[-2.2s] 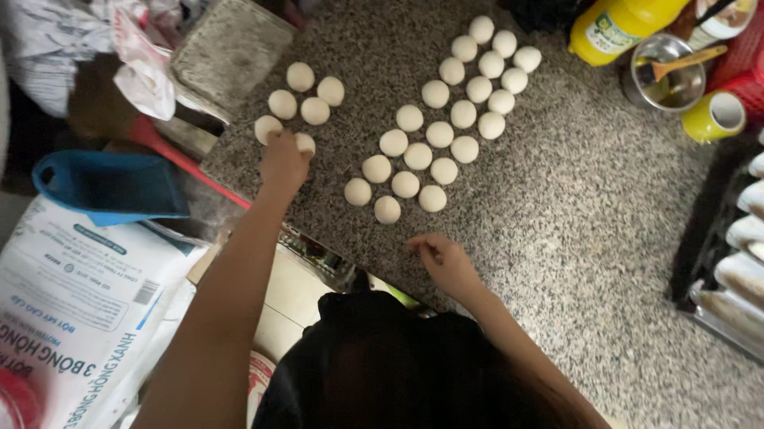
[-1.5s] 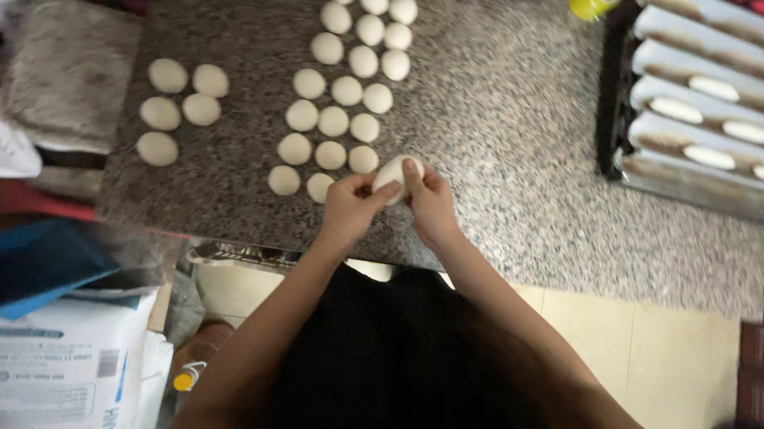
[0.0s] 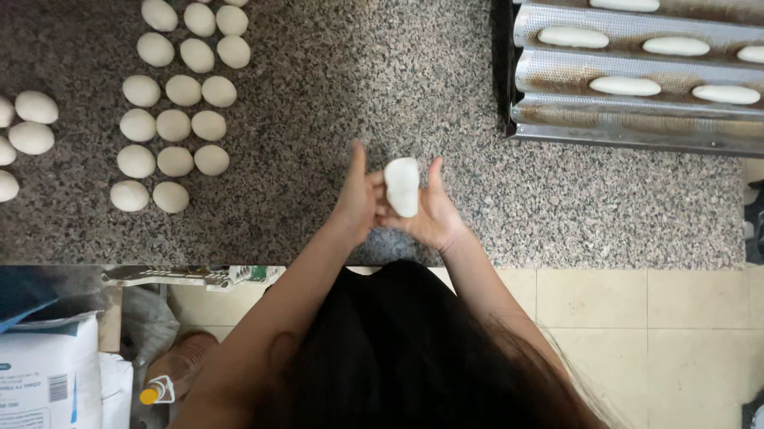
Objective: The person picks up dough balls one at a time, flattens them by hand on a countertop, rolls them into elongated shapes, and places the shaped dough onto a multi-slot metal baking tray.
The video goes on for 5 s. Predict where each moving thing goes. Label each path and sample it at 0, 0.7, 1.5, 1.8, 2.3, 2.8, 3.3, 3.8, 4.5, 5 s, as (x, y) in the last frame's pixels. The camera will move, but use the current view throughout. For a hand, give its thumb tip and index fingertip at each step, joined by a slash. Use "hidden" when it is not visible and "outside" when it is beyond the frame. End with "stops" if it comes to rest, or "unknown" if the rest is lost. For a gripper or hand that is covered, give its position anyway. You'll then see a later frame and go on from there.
white dough ball: (402, 187) (389, 179) (384, 169) (390, 177) (382, 170) (382, 182) (388, 187) (385, 194) (388, 198) (360, 220)
left hand: (349, 146)/(403, 174) (349, 192)/(357, 189) (387, 195)/(388, 166) (377, 179)/(378, 151) (383, 197)/(385, 181) (382, 214)/(386, 189) (377, 210)/(377, 181) (385, 215)/(385, 200) (388, 225)/(388, 215) (375, 235)/(359, 194)
right hand: (445, 160)/(383, 180) (378, 231)/(367, 202) (398, 197)/(395, 171) (403, 172)/(394, 154) (399, 194)/(391, 175) (395, 217)/(391, 188) (405, 205)/(395, 184) (398, 226)/(391, 202) (401, 230)/(396, 210) (354, 236)/(357, 197)

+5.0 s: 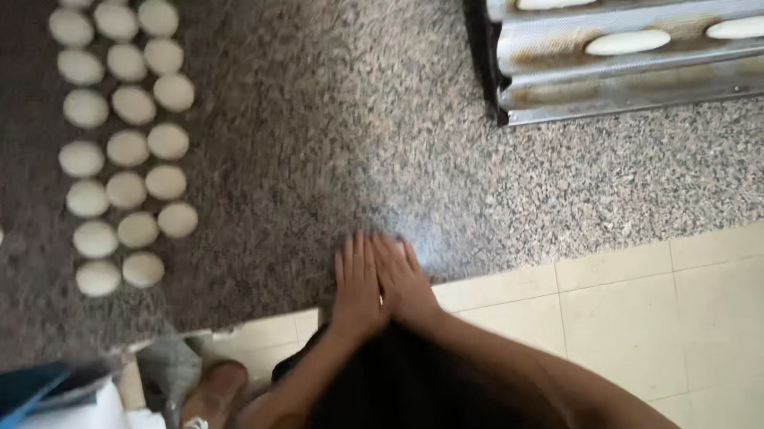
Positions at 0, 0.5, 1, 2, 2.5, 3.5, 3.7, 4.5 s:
white dough ball: (375, 262) (351, 179) (368, 179) (392, 241) (425, 268) (659, 140) (734, 84) outside
left hand: (394, 275)/(367, 234) (357, 163)/(326, 128) (364, 147)/(334, 117) (377, 271)/(382, 232) (365, 262)/(370, 240) (575, 167)/(576, 146) (659, 118)/(662, 80) outside
right hand: (372, 279)/(366, 238) (347, 174)/(352, 135) (355, 149)/(367, 112) (399, 271)/(393, 232) (422, 253)/(421, 239) (593, 172)/(593, 148) (667, 122)/(661, 93) outside

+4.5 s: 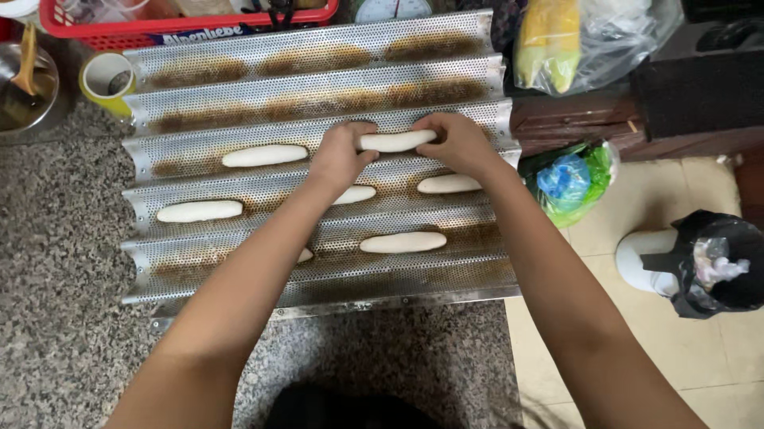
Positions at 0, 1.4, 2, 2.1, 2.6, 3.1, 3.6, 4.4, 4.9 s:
white dough ball: (395, 141) hidden hidden hidden hidden hidden (78, 147) (78, 147) hidden
left hand: (378, 155)/(377, 129) outside outside outside outside outside outside outside outside
right hand: (419, 148)/(416, 128) outside outside outside outside outside outside outside outside

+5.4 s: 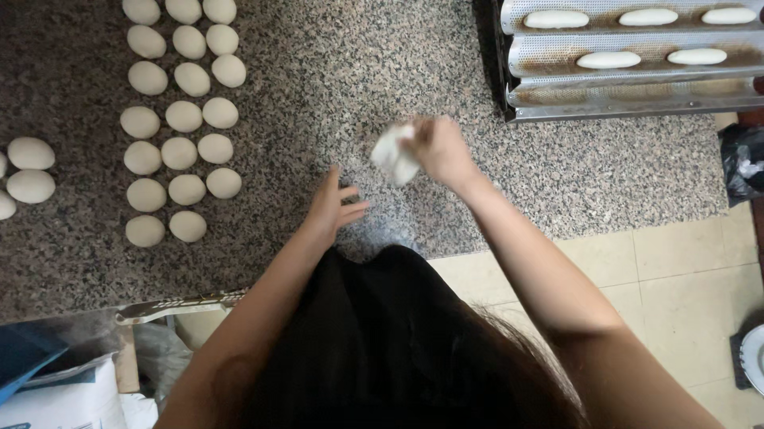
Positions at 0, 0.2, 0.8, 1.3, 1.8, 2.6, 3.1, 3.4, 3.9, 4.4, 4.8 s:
white dough ball: (395, 153) (427, 68) (393, 174) (392, 172) (390, 171) (388, 174) (389, 184) (384, 183) (375, 185) (384, 177) (400, 183)
left hand: (333, 169)/(338, 175) (330, 183)/(331, 183) (389, 175)/(388, 153) (378, 181)/(381, 175) (382, 206)/(387, 180) (377, 213)/(383, 191) (380, 219)/(387, 193) (373, 215)/(377, 190) (370, 218)/(374, 199) (379, 154)/(372, 136) (397, 189)/(379, 151)
right hand: (405, 136)/(400, 134) (425, 116)/(418, 92) (401, 177)/(399, 147) (404, 193)/(394, 174) (392, 209)/(393, 180) (392, 209)/(386, 188) (385, 224)/(386, 196) (394, 211)/(386, 193) (376, 226)/(377, 199) (379, 174)/(399, 144) (385, 186)/(405, 159)

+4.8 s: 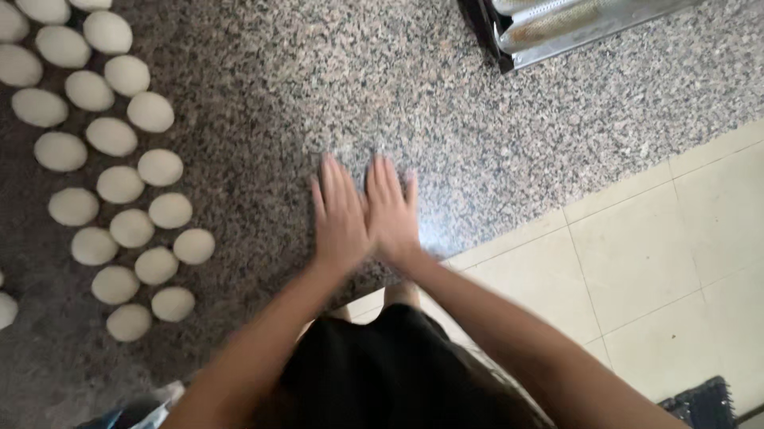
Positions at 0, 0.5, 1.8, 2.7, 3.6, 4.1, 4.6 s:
white dough ball: (366, 229) (366, 231) (368, 242) (515, 230) (613, 106) outside outside
left hand: (374, 207)/(342, 169) (381, 247)/(357, 202) (351, 269)/(332, 224) (481, 239)/(471, 201) (556, 128)/(558, 96) outside outside
right hand: (360, 204)/(375, 166) (360, 251)/(359, 201) (389, 268)/(395, 217) (508, 230)/(497, 204) (603, 134)/(593, 97) outside outside

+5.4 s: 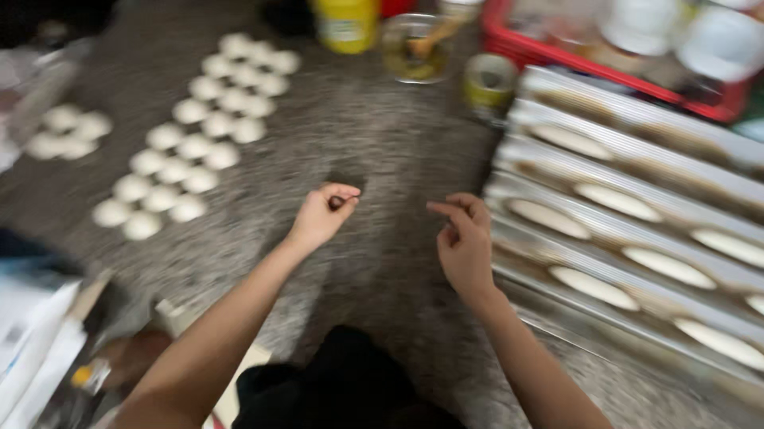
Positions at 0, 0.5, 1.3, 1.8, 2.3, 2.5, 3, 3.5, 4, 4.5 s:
white dough ball: (76, 145) (76, 145) (195, 192) (306, 300) (345, 340) (357, 339) (345, 307) (376, 343) (371, 321) (336, 320)
left hand: (354, 201)/(356, 193) (137, 158)/(139, 149) (120, 184)/(120, 181) (253, 304)/(258, 300) (304, 367)/(309, 355) (324, 370)/(322, 362) (303, 312)/(315, 306) (326, 316)/(340, 343) (289, 297)/(313, 296) (295, 314)/(302, 298)
right hand: (449, 230)/(432, 209) (205, 210)/(210, 197) (217, 228)/(228, 213) (295, 291)/(287, 289) (344, 327)/(330, 333) (353, 324)/(337, 345) (334, 325)/(318, 342) (406, 337)/(383, 350) (348, 320)/(356, 319) (304, 373)/(294, 338)

